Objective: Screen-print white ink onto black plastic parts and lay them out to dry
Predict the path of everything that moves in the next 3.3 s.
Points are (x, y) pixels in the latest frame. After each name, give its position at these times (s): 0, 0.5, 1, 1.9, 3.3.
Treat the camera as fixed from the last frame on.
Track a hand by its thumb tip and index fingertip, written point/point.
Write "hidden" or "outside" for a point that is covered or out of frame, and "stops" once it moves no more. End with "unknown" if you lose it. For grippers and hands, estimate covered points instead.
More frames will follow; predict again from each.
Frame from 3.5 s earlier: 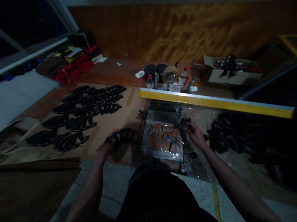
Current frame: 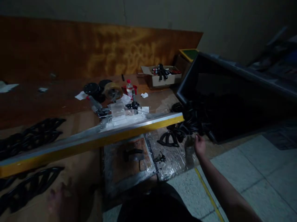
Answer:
hinged aluminium printing screen: (111, 131) (111, 131) (135, 152) (138, 149) (140, 115)
small ink squeegee: (117, 110) (117, 110) (117, 110) (128, 160) (120, 108)
black plastic handle: (133, 154) (133, 154) hidden hidden (79, 174)
handful of black handles: (193, 128) (172, 131) (149, 146) stops
right hand: (193, 133)/(192, 133) (170, 133)/(173, 131) (158, 124)/(157, 120) (133, 159)/(128, 159) (157, 137)/(153, 136)

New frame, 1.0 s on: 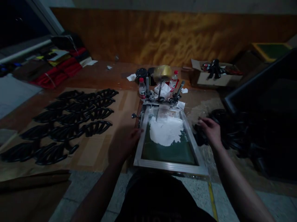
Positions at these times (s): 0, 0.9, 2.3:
hinged aluminium printing screen: (167, 137) (165, 137) (177, 108)
small ink squeegee: (164, 112) (158, 141) (162, 96)
left hand: (140, 130)/(143, 129) (143, 139)/(143, 133) (125, 137)/(123, 138)
right hand: (197, 121)/(197, 118) (163, 142)/(159, 140) (187, 135)/(183, 133)

